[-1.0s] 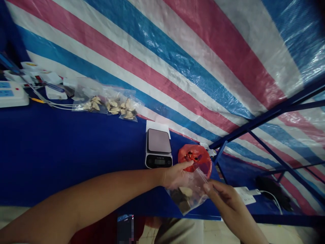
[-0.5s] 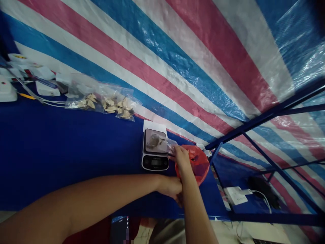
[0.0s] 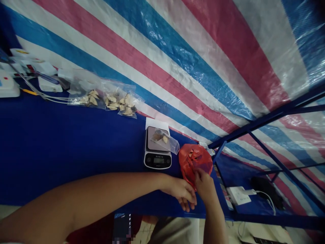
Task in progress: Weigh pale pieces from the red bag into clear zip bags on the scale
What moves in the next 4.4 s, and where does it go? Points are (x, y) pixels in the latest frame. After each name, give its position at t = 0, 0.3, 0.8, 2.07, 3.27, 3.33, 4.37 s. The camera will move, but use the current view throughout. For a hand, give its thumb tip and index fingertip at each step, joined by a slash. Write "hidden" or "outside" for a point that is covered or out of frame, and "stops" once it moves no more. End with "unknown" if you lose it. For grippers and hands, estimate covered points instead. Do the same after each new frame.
red plastic bag: (196, 163) (196, 163) (188, 163) (193, 166) (188, 161) (188, 161) (194, 165)
right hand: (198, 171)/(193, 168) (190, 160)/(187, 157) (183, 150)/(182, 152) (193, 162)/(192, 159) (196, 159)/(195, 153) (196, 159)/(196, 151) (183, 145)/(184, 144)

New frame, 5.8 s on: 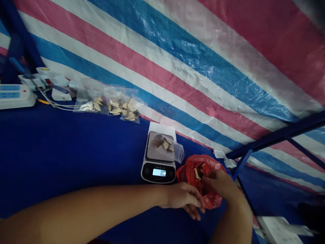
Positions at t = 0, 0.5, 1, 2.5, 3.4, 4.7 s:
red plastic bag: (201, 179) (201, 178) (202, 175) (203, 174) (205, 175) (213, 171)
left hand: (203, 209)/(204, 208) (203, 209)/(203, 208) (200, 201)/(204, 189) (195, 199)/(198, 189) (195, 201)/(199, 191) (197, 201)/(200, 197)
right hand: (205, 179)/(206, 181) (203, 181)/(205, 179) (203, 180)/(202, 180) (197, 152)/(195, 153) (212, 170)/(207, 165) (205, 158)/(208, 156)

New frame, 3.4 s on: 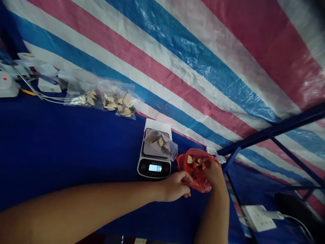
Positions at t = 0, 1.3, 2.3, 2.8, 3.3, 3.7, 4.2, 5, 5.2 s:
clear zip bag: (161, 143) (161, 143) (161, 143) (161, 143) (161, 143) (161, 143) (168, 146) (168, 149) (169, 149)
red plastic bag: (198, 169) (205, 166) stops
left hand: (188, 193)/(192, 184) (190, 193)/(193, 190) (192, 194)/(193, 193) (193, 194)/(193, 193) (193, 194)/(193, 192) (192, 196)/(193, 195) (168, 139)/(170, 139) (164, 150)/(168, 149) (166, 150)/(168, 148)
right hand: (204, 166)/(200, 161) (198, 154)/(201, 152) (196, 158)/(195, 159) (203, 156)/(200, 158) (208, 155)/(202, 157) (199, 157)/(199, 159) (206, 156)/(204, 156) (171, 152)/(171, 156) (184, 153)/(183, 157)

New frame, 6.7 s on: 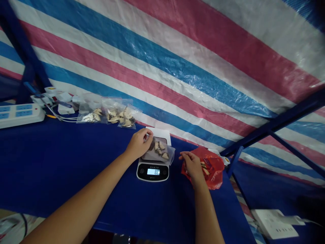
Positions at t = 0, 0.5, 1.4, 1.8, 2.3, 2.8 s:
clear zip bag: (159, 150) (158, 149) (158, 149) (157, 147) (157, 140) (125, 122)
left hand: (151, 136)/(152, 136) (138, 125)/(127, 135) (133, 123)/(137, 138) (175, 158)/(173, 156) (167, 133)/(172, 134) (118, 97)/(115, 93)
right hand: (182, 152)/(180, 153) (190, 152)/(197, 162) (184, 150)/(190, 159) (182, 150)/(187, 158) stops

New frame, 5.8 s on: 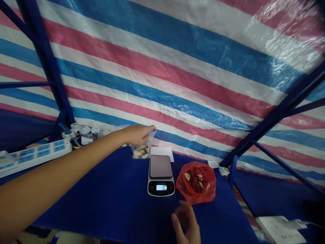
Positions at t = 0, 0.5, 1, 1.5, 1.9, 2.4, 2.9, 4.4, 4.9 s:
clear zip bag: (143, 146) (192, 197) (220, 187) (200, 170) (200, 176) (197, 177) (206, 174) (108, 181) (110, 173)
red plastic bag: (196, 182) (196, 182) (198, 183) (198, 185) (198, 187) (199, 190) (201, 193) (193, 190) (193, 190)
left hand: (147, 138)/(155, 133) (199, 175)/(202, 164) (180, 188)/(183, 189) (184, 179)/(185, 182) (176, 173)/(179, 176) (180, 175)/(183, 180) (179, 180)/(187, 177) (99, 186)/(99, 172) (124, 136)/(123, 127)
right hand: (172, 210)/(179, 196) (197, 198)/(195, 191) (224, 192)/(230, 185) (207, 169)/(201, 160) (208, 175)/(201, 170) (200, 176)/(200, 172) (212, 167)/(214, 172) (118, 182)/(124, 169) unknown

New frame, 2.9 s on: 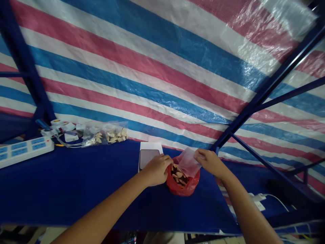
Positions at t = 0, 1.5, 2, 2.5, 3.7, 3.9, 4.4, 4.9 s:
clear zip bag: (189, 162) (97, 175) (98, 168) stops
clear zip bag: (122, 134) (122, 134) (119, 133) (117, 135) (176, 194) (176, 185) (198, 174) (197, 179)
red plastic bag: (183, 177) (176, 174) stops
left hand: (166, 169)/(172, 166) (87, 181)/(86, 168) (113, 132)/(111, 123) (121, 126)/(119, 128) (171, 177)/(168, 183) (168, 165)/(167, 173) (170, 160)/(169, 155) (164, 171)/(164, 162)
right hand: (194, 156)/(196, 160) (107, 175)/(113, 163) unknown

